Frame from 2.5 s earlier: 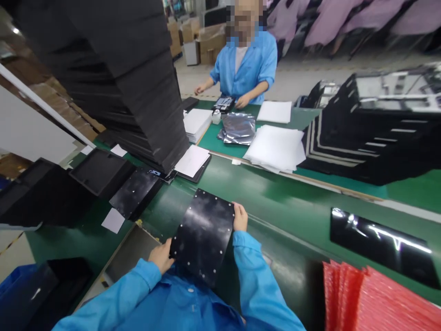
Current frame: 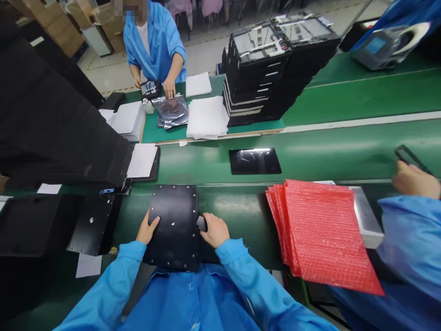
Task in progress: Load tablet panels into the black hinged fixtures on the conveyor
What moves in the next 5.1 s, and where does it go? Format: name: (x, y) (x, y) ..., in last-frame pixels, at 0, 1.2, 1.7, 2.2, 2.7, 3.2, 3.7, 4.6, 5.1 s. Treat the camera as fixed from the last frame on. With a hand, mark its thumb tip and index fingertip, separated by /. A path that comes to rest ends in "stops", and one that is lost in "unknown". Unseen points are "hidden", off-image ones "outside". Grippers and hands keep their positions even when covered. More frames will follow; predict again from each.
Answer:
glossy black tablet panel: hidden (175, 225) (175, 225) (175, 225) (170, 229) (122, 232) (38, 224) (45, 227) (45, 227)
black fixture lid: (174, 225) (144, 224) (154, 224) (157, 219) (160, 215) (153, 217) (146, 219) stops
flat metal pry tool: (202, 222) (225, 224) stops
left hand: (158, 214)/(154, 205) (147, 230)/(152, 222) (163, 212)/(165, 213) unknown
right hand: (203, 226)/(203, 217) (198, 216)/(196, 211) unknown

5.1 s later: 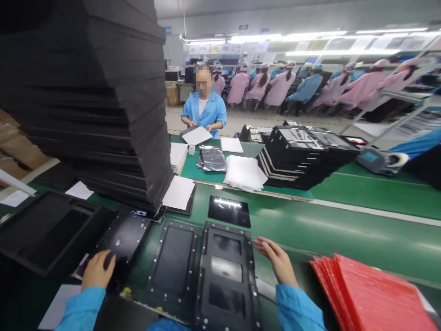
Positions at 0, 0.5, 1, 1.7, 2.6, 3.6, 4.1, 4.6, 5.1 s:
glossy black tablet panel: (229, 211) (216, 208) (253, 194) (228, 271) (223, 272) (231, 276) (220, 270) (226, 272) hidden
black fixture lid: (174, 260) (174, 260) (174, 260) (174, 260) (174, 260) (174, 260) (173, 255) (193, 268) (219, 286)
left hand: (111, 255)/(110, 249) outside outside (139, 308)/(146, 303) (209, 249)/(202, 230) outside/(234, 327) (183, 288)/(185, 268) unknown
right hand: (259, 240)/(256, 239) (230, 216)/(235, 217) (278, 194)/(277, 195) (238, 239)/(239, 237) (247, 270)/(247, 253) (228, 242)/(218, 238) (223, 267)/(221, 256) (227, 302)/(221, 297) (246, 281)/(234, 277)

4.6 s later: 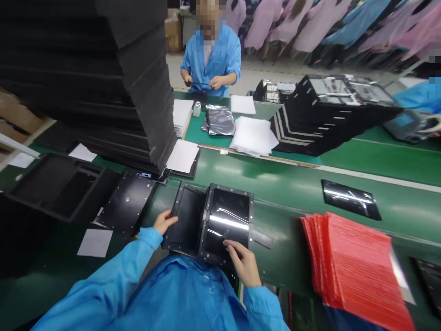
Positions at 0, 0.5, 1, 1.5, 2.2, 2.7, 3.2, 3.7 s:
black fixture lid: (196, 221) (219, 234) (221, 227) (227, 230) (248, 222) (248, 222) hidden hidden
black fixture lid: (127, 201) (127, 201) (127, 201) (127, 201) (136, 210) (196, 222) (222, 229) (221, 230)
black slotted fixture base: hidden hidden hidden hidden (140, 214) (200, 228) (221, 234) (222, 235)
right hand: (226, 244)/(220, 241) (245, 230)/(233, 228) (260, 201)/(251, 196) (250, 197)/(245, 196) (148, 213)/(153, 216) (209, 236)/(212, 236) (260, 236)/(265, 226) (261, 243)/(258, 237)

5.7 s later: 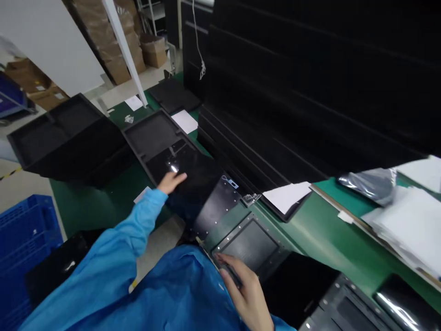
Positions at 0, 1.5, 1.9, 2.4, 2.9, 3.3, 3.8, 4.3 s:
glossy black tablet panel: (407, 303) (407, 303) (415, 312) outside outside outside outside outside
glossy black tablet panel: (193, 187) (154, 136) stops
left hand: (188, 172)/(185, 177) (259, 304)/(259, 300) outside outside/(253, 319) (224, 273)/(227, 268) (247, 294)/(250, 284) (292, 330)/(292, 288) (355, 289)/(345, 272)
right hand: (222, 269)/(215, 256) outside (397, 318)/(403, 321) outside outside outside outside outside/(399, 330)

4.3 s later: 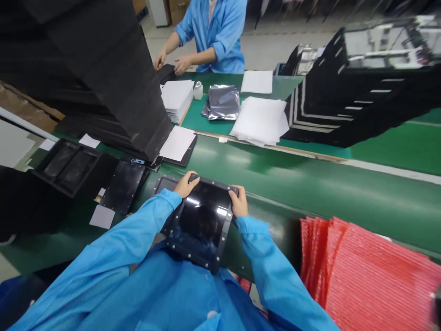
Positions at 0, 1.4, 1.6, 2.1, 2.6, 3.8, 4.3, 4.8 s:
glossy black tablet panel: (203, 220) (192, 215) (193, 218) hidden hidden hidden hidden hidden
black fixture lid: (165, 191) (168, 205) (168, 210) (200, 229) (207, 222) (227, 211) stops
closed black fixture: (123, 187) (123, 187) (123, 187) (123, 187) (123, 187) (156, 204) (196, 219) (197, 219)
left hand: (197, 182)/(197, 176) (159, 206)/(155, 197) (157, 209)/(160, 201) (206, 278)/(207, 245) (193, 251)/(198, 229) (143, 197)/(144, 192) (180, 205)/(177, 191) (183, 209)/(177, 192)
right hand: (228, 194)/(228, 190) (188, 229)/(192, 224) (187, 232)/(189, 226) (214, 225)/(208, 219) (265, 239)/(267, 235) unknown

